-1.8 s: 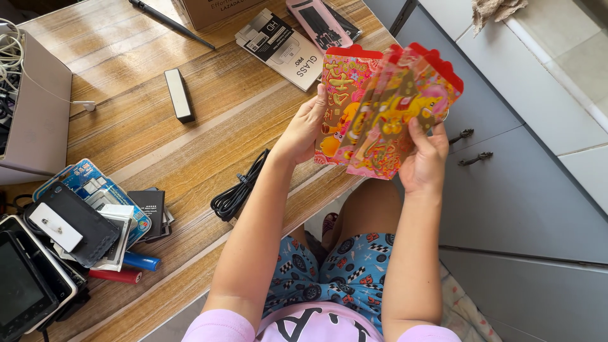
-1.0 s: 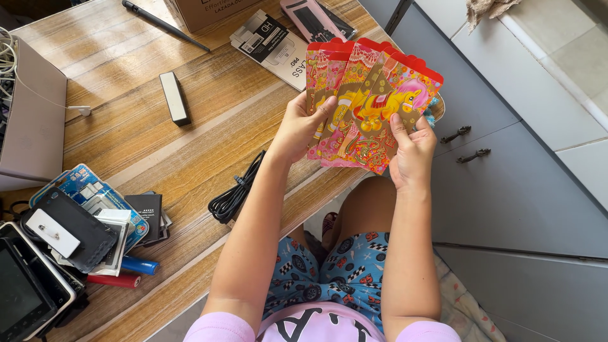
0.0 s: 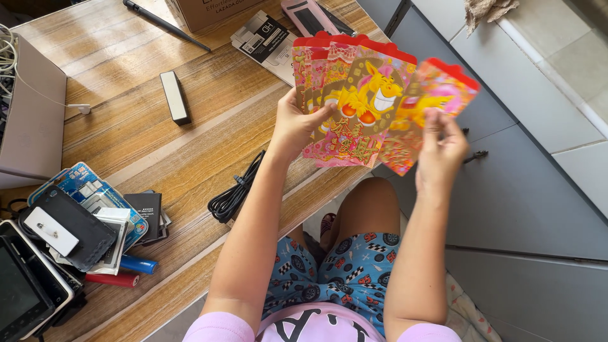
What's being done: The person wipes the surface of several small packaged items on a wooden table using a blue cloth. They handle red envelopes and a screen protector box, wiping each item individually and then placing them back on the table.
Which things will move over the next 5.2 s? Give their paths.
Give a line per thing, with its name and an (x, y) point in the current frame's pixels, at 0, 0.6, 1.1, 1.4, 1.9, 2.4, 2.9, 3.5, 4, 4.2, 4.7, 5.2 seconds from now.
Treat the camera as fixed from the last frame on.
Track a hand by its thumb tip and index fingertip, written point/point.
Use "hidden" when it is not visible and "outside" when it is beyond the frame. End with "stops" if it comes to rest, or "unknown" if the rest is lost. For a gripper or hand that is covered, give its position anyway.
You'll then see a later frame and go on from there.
stack of red envelopes: (371, 105) (350, 100) (368, 110) (373, 106) (368, 109) (362, 100) (370, 107) (379, 108) (409, 119) (387, 113) (368, 88) (358, 106)
left hand: (334, 105)/(327, 89) (332, 102)/(324, 85) (337, 109)/(343, 97) (329, 102)/(332, 90) (341, 109)/(341, 96) (322, 92)/(326, 82) (333, 105)/(336, 90) (338, 111)/(329, 85) (316, 90)/(328, 85) (328, 92)/(339, 90) (348, 115)/(345, 92) (347, 120)/(339, 92)
right hand: (432, 114)/(431, 108) (441, 123)/(473, 105) (385, 116)/(389, 115) (427, 115)/(427, 114) (393, 121)/(391, 120) (443, 117)/(435, 111) (400, 119)/(394, 122) (440, 120)/(432, 110) (436, 124)/(429, 113) (429, 120)/(423, 110) (366, 103)/(380, 86) (361, 119)/(372, 92)

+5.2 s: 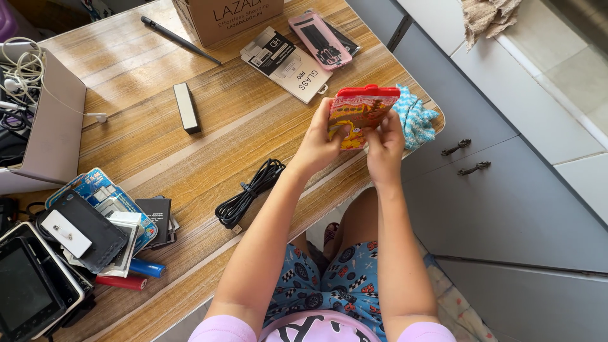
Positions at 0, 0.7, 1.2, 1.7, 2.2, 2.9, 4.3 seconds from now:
stack of red envelopes: (362, 114) (367, 112) (232, 64) (141, 112) (93, 161) (29, 221) (26, 216)
coiled black USB cable: (249, 193) (249, 193) (249, 193) (249, 193) (249, 193) (249, 193) (36, 193)
left hand: (351, 127)/(343, 101) (345, 127)/(340, 113) (227, 110)/(205, 88) (133, 138)/(92, 122) (81, 199)/(51, 188) (53, 220)/(36, 216) (80, 200)/(31, 207)
right hand: (365, 127)/(375, 101) (362, 130)/(369, 114) (330, 134)/(326, 127) (264, 140)/(261, 136) (123, 194)/(111, 159) (187, 158)/(186, 155) (274, 109)/(280, 99)

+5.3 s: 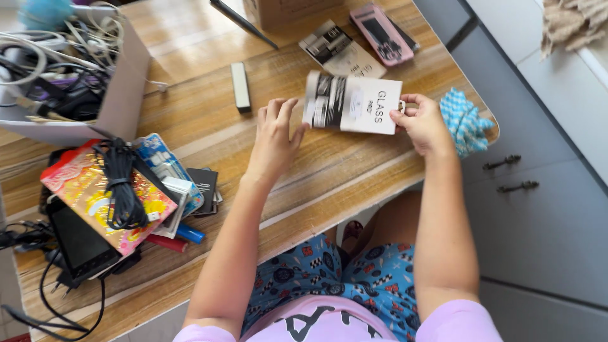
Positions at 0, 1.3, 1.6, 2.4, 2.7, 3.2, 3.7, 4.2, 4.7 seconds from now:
white Glass Pro screen protector box: (353, 103) (360, 136) stops
blue and white cloth: (465, 122) (399, 110) (333, 122) (383, 105) (378, 105) (340, 119) (320, 138) (326, 156) (334, 157)
left hand: (306, 127)/(294, 99) (330, 184)/(316, 122) (331, 183)/(318, 120) (332, 184)/(319, 121) (331, 184)/(319, 121) (334, 184)/(304, 118) (332, 184)/(300, 122) (332, 185)/(305, 126) (332, 183)/(305, 126)
right hand: (392, 110)/(397, 97) (396, 124)/(400, 117) (337, 143)/(337, 133) (379, 119)/(383, 107) (375, 120)/(378, 109) (343, 133)/(341, 119) (328, 162)/(316, 150) (332, 174)/(317, 162) (362, 172)/(339, 162)

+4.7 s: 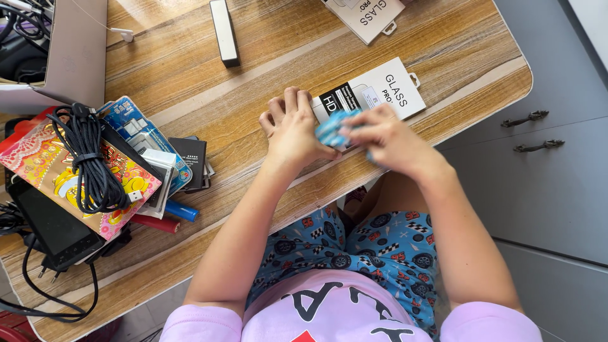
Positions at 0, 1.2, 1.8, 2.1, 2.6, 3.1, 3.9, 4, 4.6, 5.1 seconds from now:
white Glass Pro screen protector box: (367, 104) (367, 107) (365, 106) (368, 107) (364, 108) (367, 104) (388, 109) (393, 105) (408, 83) (401, 78)
blue and white cloth: (336, 129) (372, 102) (401, 71) (383, 111) (380, 63) (324, 106) (442, 109) (445, 107) (372, 81) (350, 94)
left hand: (336, 160)/(304, 96) (336, 164)/(304, 97) (341, 162)/(305, 99) (340, 163)/(306, 98) (340, 162)/(307, 97) (334, 162)/(300, 97) (339, 145)/(338, 81) (347, 136)/(347, 77) (342, 115)/(351, 103) (341, 114)/(344, 112)
right hand: (369, 147)/(343, 137) (378, 130)/(365, 115) (399, 86)/(403, 75) (383, 137)/(382, 126) (380, 81)/(382, 69) (328, 133)/(318, 115) (448, 91)/(448, 80) (450, 91)/(452, 76) (389, 117)/(378, 91) (368, 102)/(352, 83)

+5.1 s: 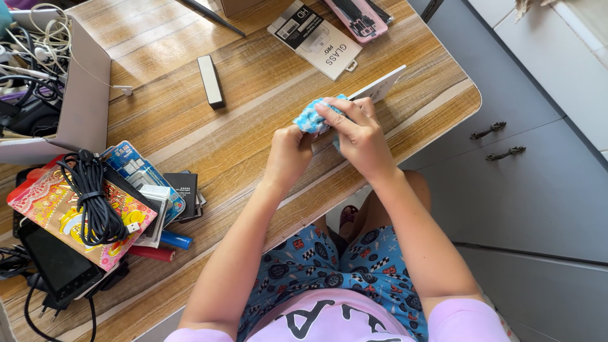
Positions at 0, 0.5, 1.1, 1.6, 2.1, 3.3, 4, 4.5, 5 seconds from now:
white Glass Pro screen protector box: (361, 99) (359, 104) (359, 138) (358, 137) (355, 135) (355, 136) (364, 116) (347, 112) (335, 111)
blue and white cloth: (316, 116) (351, 95) (394, 124) (319, 121) (312, 118) (409, 148) (388, 100) (355, 88) (326, 91)
left hand: (313, 134)/(316, 132) (314, 134)/(318, 126) (326, 181)/(312, 116) (326, 178)/(296, 105) (325, 177)/(294, 102) (326, 179)/(308, 119) (328, 131)/(332, 116) (325, 131)/(328, 112) (325, 128)/(310, 96)
right hand: (334, 121)/(315, 106) (360, 104)/(348, 89) (395, 114)/(399, 103) (329, 142)/(322, 135) (324, 144)/(312, 128) (409, 155)/(409, 149) (390, 104)/(391, 87) (368, 99)/(360, 78) (342, 110)/(331, 96)

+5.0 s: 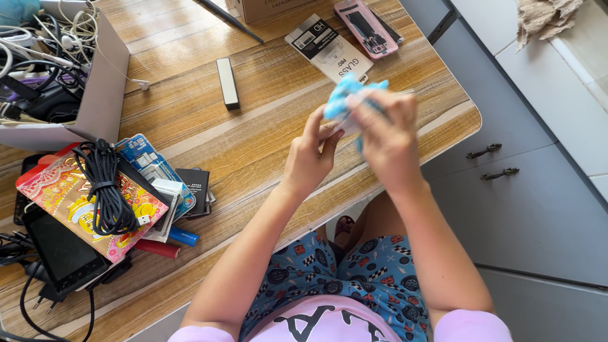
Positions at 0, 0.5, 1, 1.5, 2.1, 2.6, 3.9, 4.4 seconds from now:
white Glass Pro screen protector box: (350, 119) (363, 104) (370, 117) (373, 125) (373, 127) (382, 113) (337, 127) (309, 112)
blue and white cloth: (345, 99) (334, 116) (343, 113) (401, 108) (400, 108) (405, 151) (315, 109) (343, 137)
left hand: (339, 134)/(327, 103) (332, 136)/(316, 99) (334, 143)/(335, 119) (337, 141)/(334, 137) (337, 142)/(331, 139) (346, 153)/(358, 143) (305, 122)/(317, 111) (282, 104)/(298, 98)
right hand: (359, 118)/(350, 103) (342, 141)/(328, 126) (349, 126)/(346, 108) (407, 121)/(402, 101) (409, 118)/(404, 99) (420, 119)/(410, 117) (314, 134)/(312, 111) (339, 153)/(340, 135)

